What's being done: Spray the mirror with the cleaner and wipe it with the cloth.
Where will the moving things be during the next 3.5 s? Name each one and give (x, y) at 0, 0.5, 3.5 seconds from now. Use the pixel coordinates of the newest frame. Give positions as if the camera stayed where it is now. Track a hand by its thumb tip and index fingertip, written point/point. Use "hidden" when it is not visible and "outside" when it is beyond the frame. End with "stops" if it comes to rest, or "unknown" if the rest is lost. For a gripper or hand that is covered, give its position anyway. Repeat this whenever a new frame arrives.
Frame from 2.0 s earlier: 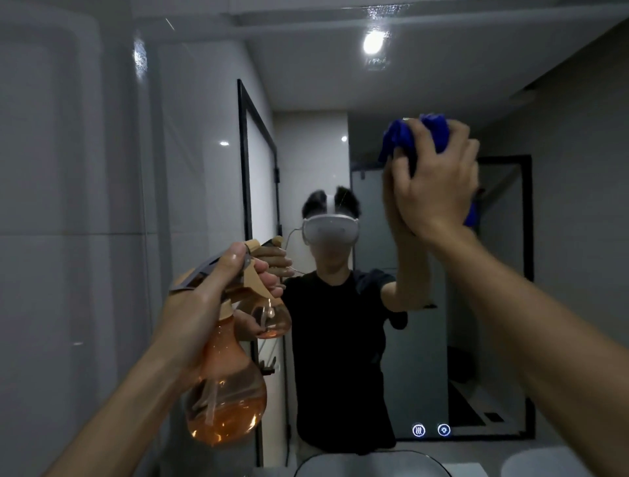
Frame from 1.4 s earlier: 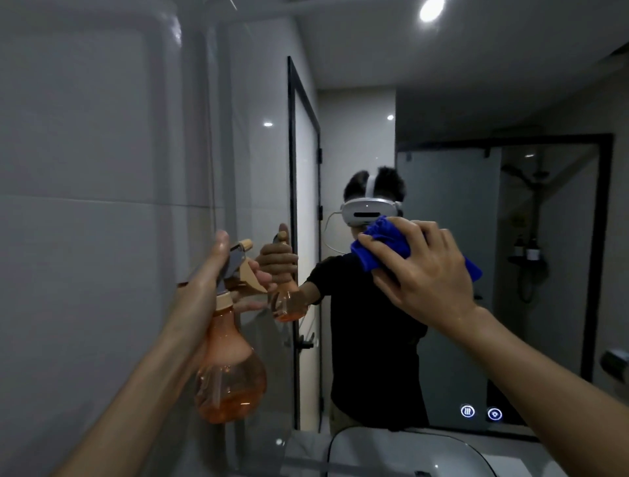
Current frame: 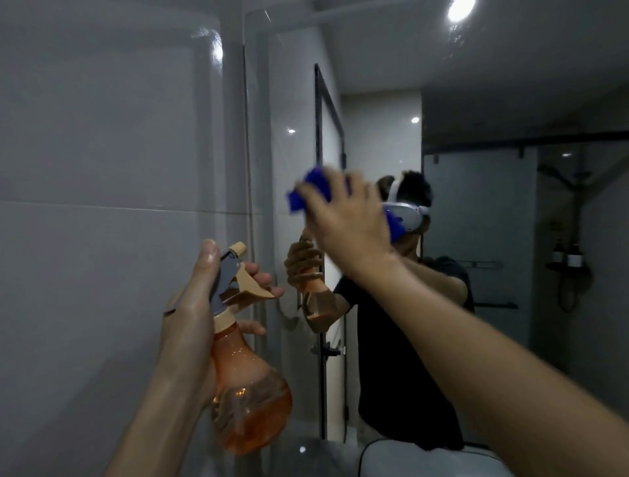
orange spray bottle: (242, 366) (215, 391) outside
blue cloth: (329, 195) (381, 181) outside
left hand: (211, 243)/(257, 265) (202, 254)/(242, 278) outside
right hand: (312, 211)/(308, 178) (365, 198)/(367, 168) outside

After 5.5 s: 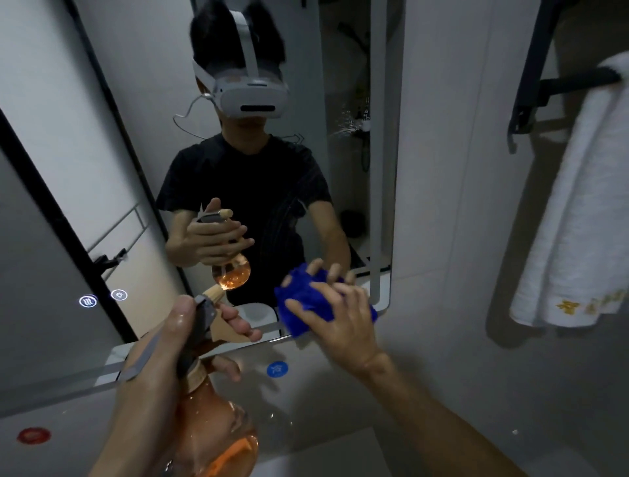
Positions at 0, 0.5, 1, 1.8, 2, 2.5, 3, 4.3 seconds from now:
orange spray bottle: hidden (207, 415) outside outside outside outside outside outside
blue cloth: hidden (283, 233) (323, 245) (188, 336) (256, 287) (211, 331) (202, 257) (108, 259)

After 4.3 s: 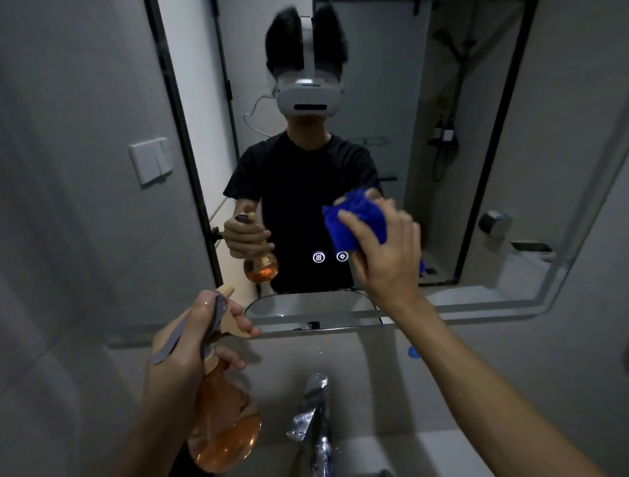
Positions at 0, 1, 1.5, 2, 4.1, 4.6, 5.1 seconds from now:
orange spray bottle: (220, 398) (203, 403) (196, 404) (191, 416) outside outside outside
blue cloth: (358, 224) (323, 200) (390, 281) (305, 331) (218, 249) (189, 230) (126, 330)
left hand: (208, 295)/(245, 312) (187, 305)/(227, 318) (189, 301)/(223, 319) (187, 308)/(222, 325) outside/(37, 357) outside outside
right hand: (349, 234)/(348, 207) (326, 214)/(317, 188) (389, 290)/(389, 264) (301, 341)/(291, 318) (218, 255)/(196, 234) (184, 233)/(176, 207) (119, 340)/(92, 327)

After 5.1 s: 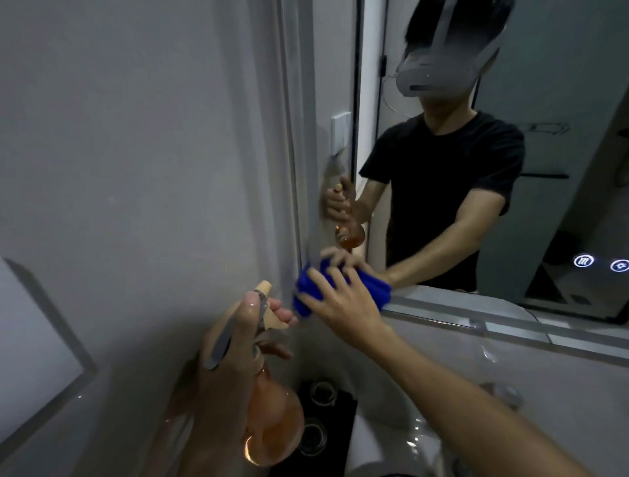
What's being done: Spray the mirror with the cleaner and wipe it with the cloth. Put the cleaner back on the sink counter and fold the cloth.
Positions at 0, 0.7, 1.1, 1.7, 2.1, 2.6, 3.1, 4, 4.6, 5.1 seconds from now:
orange spray bottle: (267, 393) (271, 390) (271, 398) (322, 442) outside outside outside outside outside outside
blue cloth: (332, 287) (333, 295) (399, 168) (381, 370) outside outside outside outside outside outside
left hand: (254, 281)/(279, 307) (258, 285)/(286, 288) (258, 289)/(282, 280) (301, 304)/(331, 310) (386, 465)/(366, 446) outside outside outside outside outside
right hand: (325, 295)/(307, 278) (330, 311)/(310, 295) (396, 173)/(389, 149) (375, 357)/(362, 340) (463, 443)/(466, 425) outside outside outside outside outside

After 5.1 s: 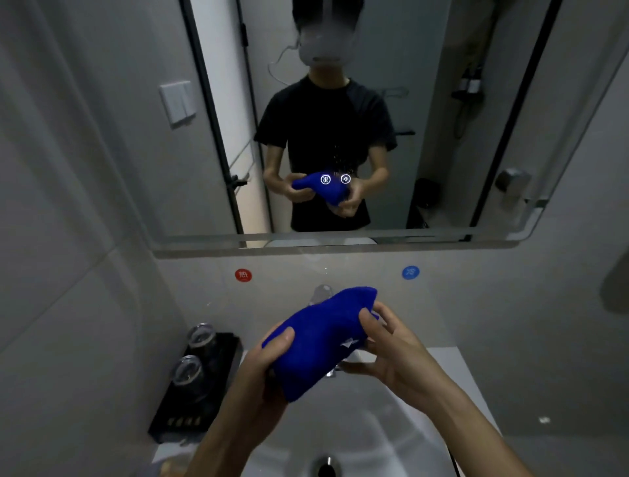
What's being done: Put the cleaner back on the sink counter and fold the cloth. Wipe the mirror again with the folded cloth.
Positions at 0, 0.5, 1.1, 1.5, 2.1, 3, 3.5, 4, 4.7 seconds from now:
blue cloth: (319, 339) (327, 356) (444, 189) outside outside outside outside outside (546, 133)
left hand: (305, 338)/(320, 322) (308, 352)/(310, 337) (402, 183)/(416, 168) (628, 20)/outside outside outside outside outside (510, 154)/(540, 126)
right hand: (352, 314)/(350, 297) (358, 341)/(350, 318) (489, 176)/(478, 168) outside outside outside outside outside (577, 153)/(579, 121)

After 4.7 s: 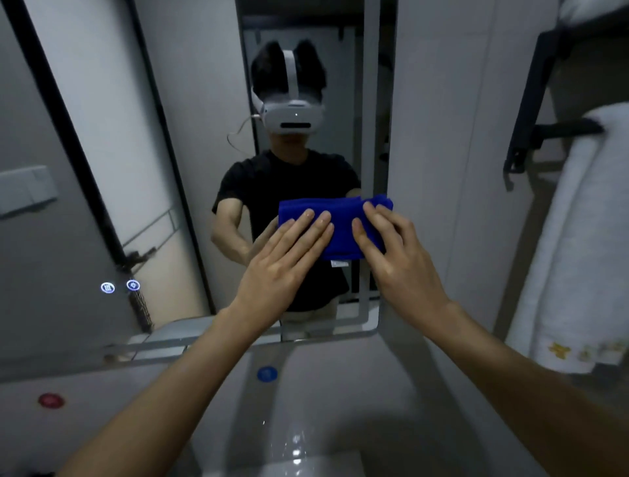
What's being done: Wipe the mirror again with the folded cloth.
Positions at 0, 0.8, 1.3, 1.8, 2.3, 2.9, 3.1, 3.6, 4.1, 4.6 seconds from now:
blue cloth: (337, 228) (342, 325) (344, 303) (334, 32) outside outside outside outside outside (225, 142)
left hand: (303, 252)/(322, 223) (313, 353)/(326, 326) (310, 324)/(335, 292) (283, 75)/outside outside outside outside outside outside (206, 175)/(202, 150)
right hand: (379, 246)/(366, 215) (352, 353)/(357, 324) (357, 334)/(354, 294) (360, 53)/(360, 6) outside outside outside outside outside (257, 170)/(243, 125)

